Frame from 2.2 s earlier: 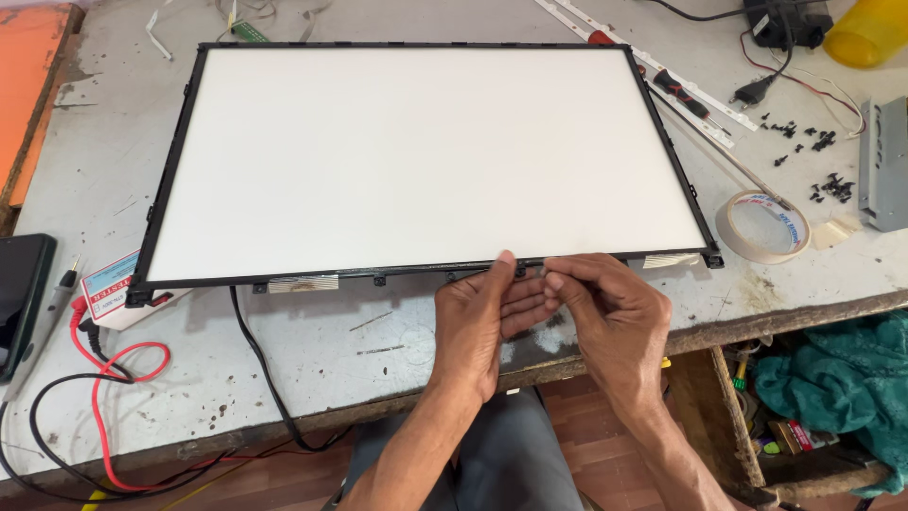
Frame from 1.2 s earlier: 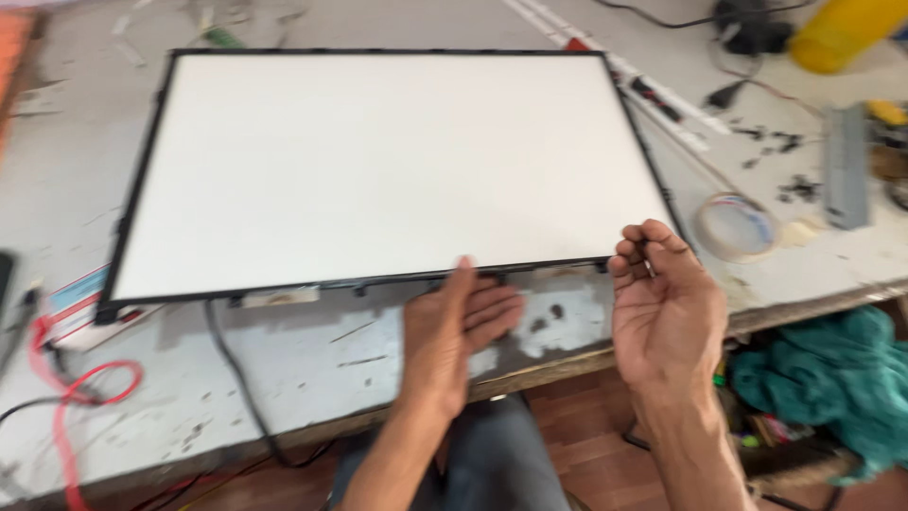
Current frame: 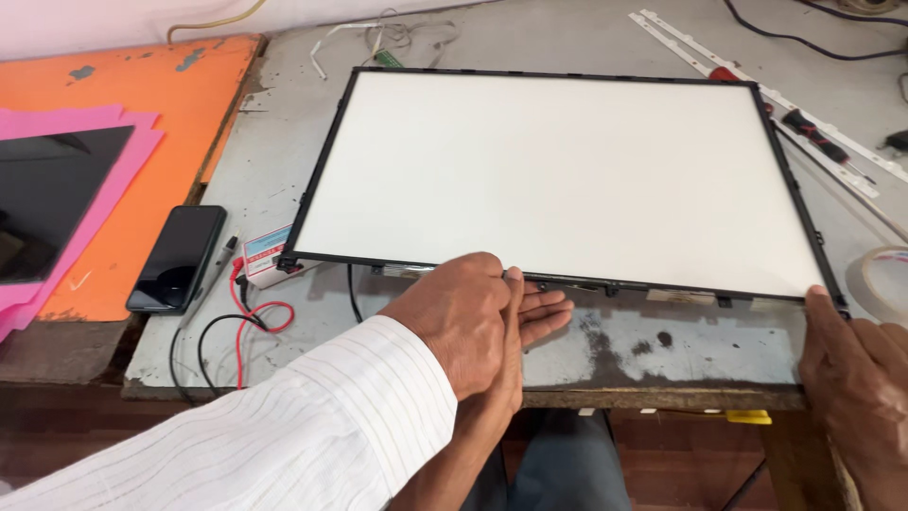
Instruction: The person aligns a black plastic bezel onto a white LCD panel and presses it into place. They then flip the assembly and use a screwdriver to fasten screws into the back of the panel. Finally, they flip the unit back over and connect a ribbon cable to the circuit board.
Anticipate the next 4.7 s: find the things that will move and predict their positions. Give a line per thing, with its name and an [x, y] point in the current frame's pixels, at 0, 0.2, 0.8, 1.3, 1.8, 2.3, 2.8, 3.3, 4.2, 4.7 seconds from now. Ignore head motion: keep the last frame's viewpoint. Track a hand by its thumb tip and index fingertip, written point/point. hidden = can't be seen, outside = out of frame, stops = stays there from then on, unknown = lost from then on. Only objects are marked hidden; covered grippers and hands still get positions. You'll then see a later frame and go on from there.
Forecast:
left hand: [508, 276]/[529, 282] [509, 288]/[526, 293] [507, 277]/[532, 293] [457, 282]/[507, 286] [459, 279]/[509, 285] [459, 279]/[511, 285] [560, 287]/[581, 303] [612, 279]/[629, 302] [606, 277]/[631, 300] [597, 284]/[632, 302]
right hand: [820, 324]/[814, 309] [824, 325]/[816, 301] [639, 311]/[634, 274] [648, 312]/[623, 271] [650, 312]/[625, 271] [651, 315]/[627, 271] [683, 311]/[685, 287] [697, 351]/[680, 327] [706, 340]/[697, 332] [662, 304]/[660, 291]

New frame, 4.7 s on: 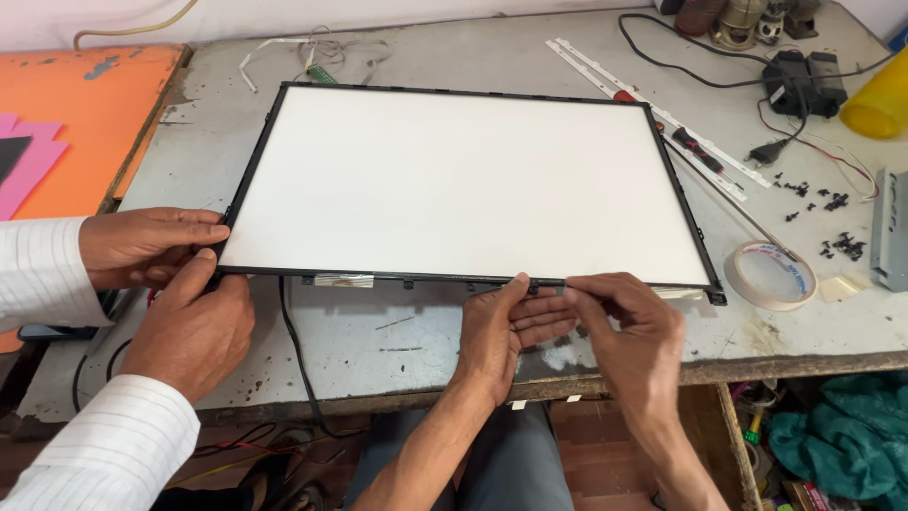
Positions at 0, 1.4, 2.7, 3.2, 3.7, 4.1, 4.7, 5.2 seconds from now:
white LCD panel with black bezel: [468, 183] [467, 179] [449, 187] [467, 184] [457, 190] [459, 189] [447, 181] [442, 175]
small black screw: [565, 287] [534, 285] hidden hidden hidden hidden hidden hidden
small black screw: hidden hidden hidden hidden [876, 226] [905, 238] [571, 299] [517, 280]
left hand: [522, 279]/[553, 294] [516, 280]/[548, 295] [506, 285]/[533, 298] [476, 291]/[515, 303] [476, 291]/[500, 311] [475, 289]/[513, 305] [504, 278]/[538, 293] [502, 277]/[533, 294]
right hand: [577, 294]/[575, 282] [545, 296]/[542, 278] [664, 262]/[662, 249] [884, 256]/[887, 240] [883, 231]/[886, 226] outside/[897, 244] [587, 303]/[583, 289] [538, 292]/[526, 279]

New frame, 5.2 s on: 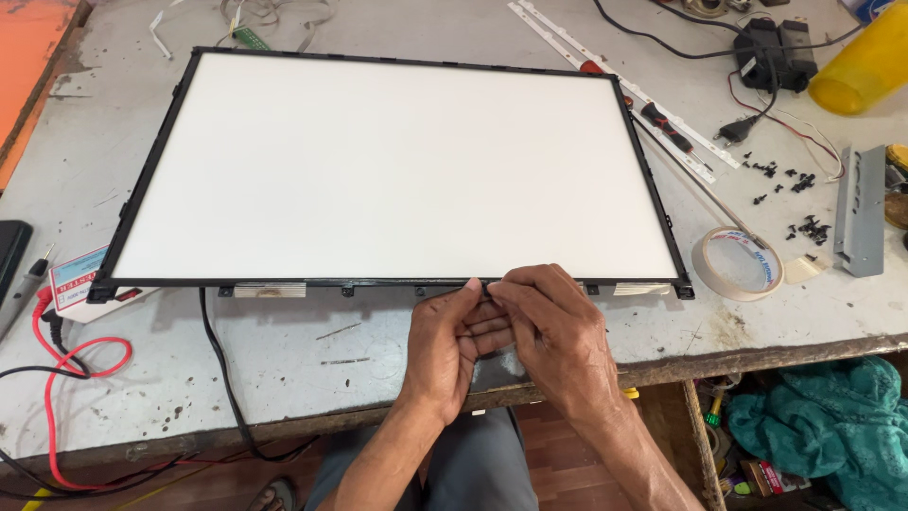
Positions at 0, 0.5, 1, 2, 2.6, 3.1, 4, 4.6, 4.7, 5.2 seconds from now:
long screwdriver with orange-red handle: [667, 153] [667, 153] [667, 153] [686, 148] [833, 20] [744, 129] [662, 133] [636, 135] stops
small black screw: [487, 287] [485, 289] [488, 290] hidden hidden [508, 295] [503, 289] stops
left hand: [469, 282]/[503, 300] [469, 282]/[505, 299] [472, 286]/[506, 303] [490, 286]/[516, 299] [491, 289]/[515, 298] [482, 290]/[514, 298] stops
right hand: [510, 300]/[496, 286] [507, 300]/[491, 286] [500, 300]/[495, 280] [713, 159]/[709, 154] [830, 70]/[804, 70] [619, 203]/[632, 186] [553, 215]/[572, 202] [539, 220]/[553, 191] [536, 221]/[549, 190] [524, 232]/[525, 209]

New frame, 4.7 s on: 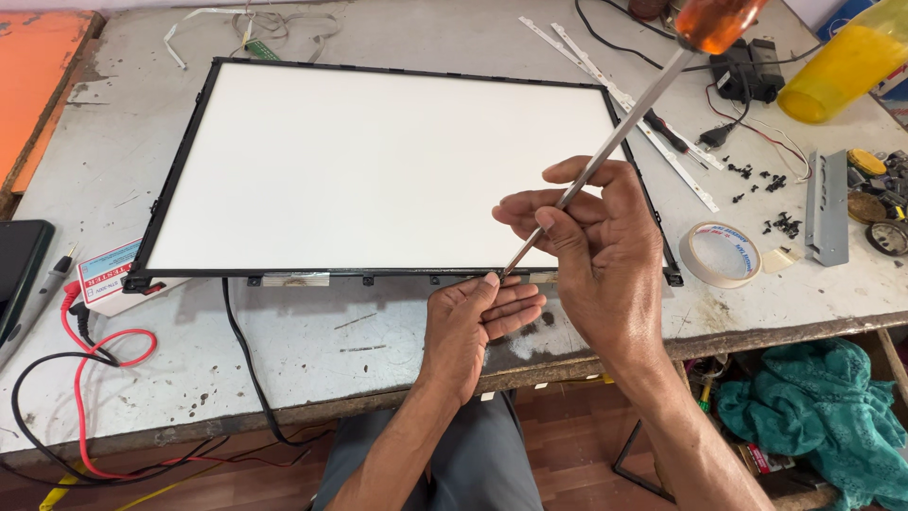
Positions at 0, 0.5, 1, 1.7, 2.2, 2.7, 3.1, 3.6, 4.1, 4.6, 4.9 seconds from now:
white LCD panel with black bezel: [407, 166] [404, 163] [406, 165] [404, 165] [401, 174] [399, 176] [400, 181] [405, 178] [411, 181] [427, 178] [429, 174]
long screwdriver with orange-red handle: [627, 128] [627, 130] [618, 126] [606, 123] [794, 85] [746, 220] [762, 221] [783, 227] stops
left hand: [488, 275]/[519, 285] [488, 274]/[519, 284] [487, 280]/[518, 284] [486, 271]/[520, 285] [487, 272]/[519, 285] [485, 274]/[515, 286] [485, 278]/[513, 286] [484, 291]/[500, 296] [169, 168]/[162, 173] [195, 125]/[204, 136] [241, 75]/[225, 34]
right hand: [543, 205]/[554, 177] [531, 217]/[531, 196] [528, 222]/[523, 194] [523, 226]/[520, 211] [704, 191]/[705, 159] [763, 269]/[770, 245] [774, 260]/[781, 239] [787, 257]/[795, 237] [652, 202]/[651, 200] [630, 177]/[630, 188] [601, 118]/[608, 102]

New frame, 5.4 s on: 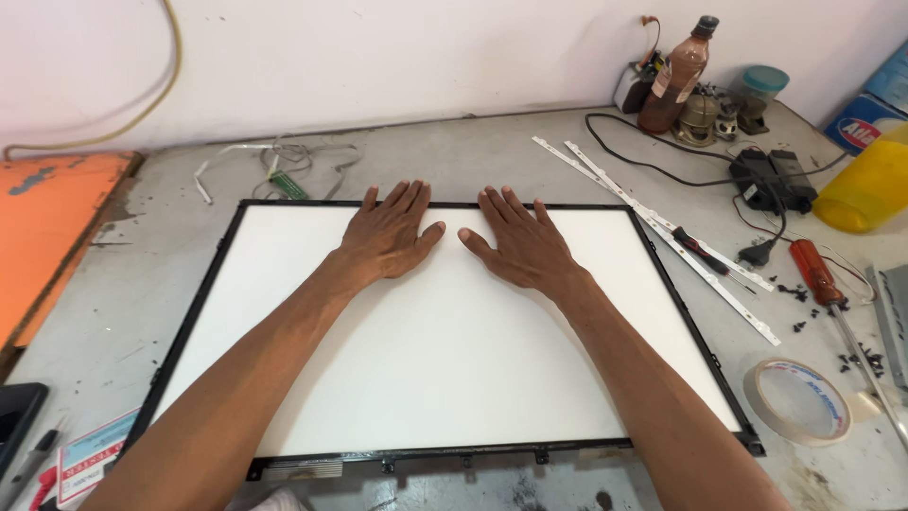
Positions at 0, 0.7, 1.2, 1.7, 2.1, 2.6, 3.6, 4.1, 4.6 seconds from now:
white LCD panel with black bezel: [440, 324] [428, 323] [412, 321] [417, 324] [418, 321] [425, 314] [437, 336] stops
left hand: [441, 226]/[423, 184] [474, 229]/[462, 196] [476, 231]/[465, 195] [475, 234]/[464, 196] [475, 235]/[464, 197] [496, 237]/[483, 196] [640, 460]/[675, 441] [573, 491]/[578, 441] [585, 456]/[575, 440]
right hand: [466, 237]/[488, 197] [544, 206]/[576, 180] [587, 206]/[616, 181] [611, 264]/[635, 221] [621, 321]/[645, 263] [695, 361]/[671, 321] [731, 452]/[735, 417] [728, 454]/[716, 428] [620, 459]/[622, 444]

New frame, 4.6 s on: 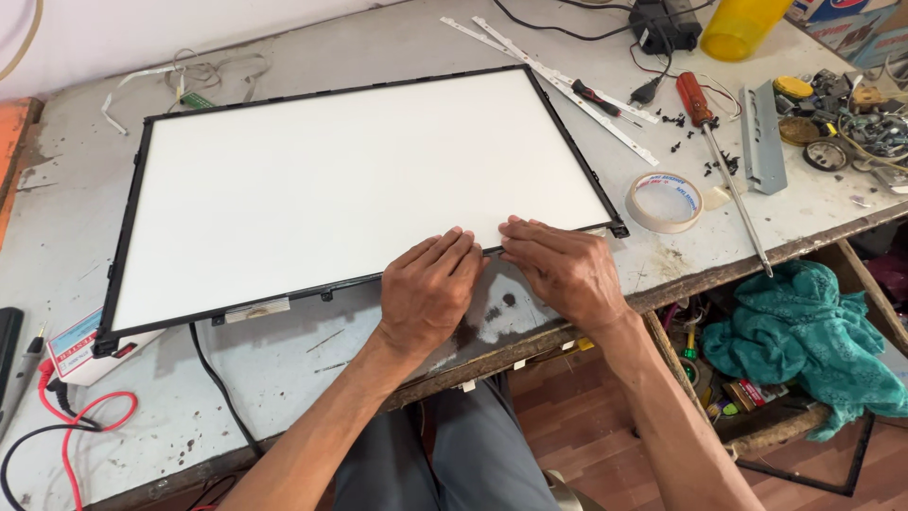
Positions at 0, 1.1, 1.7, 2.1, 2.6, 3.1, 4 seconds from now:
white LCD panel with black bezel: [355, 192] [377, 174] [373, 174] [380, 174] [367, 177] [367, 174] [395, 190]
left hand: [482, 261]/[475, 252] [260, 305]/[254, 293] [253, 301]/[254, 295] [223, 317]/[232, 277] [231, 302]/[225, 285] [155, 305]/[116, 271] [109, 209]/[145, 206]
right hand: [508, 255]/[506, 240] [390, 280]/[377, 262] [393, 284]/[379, 268] [412, 272]/[382, 266] [445, 266]/[426, 250] [487, 258]/[471, 232] [599, 149]/[605, 143]

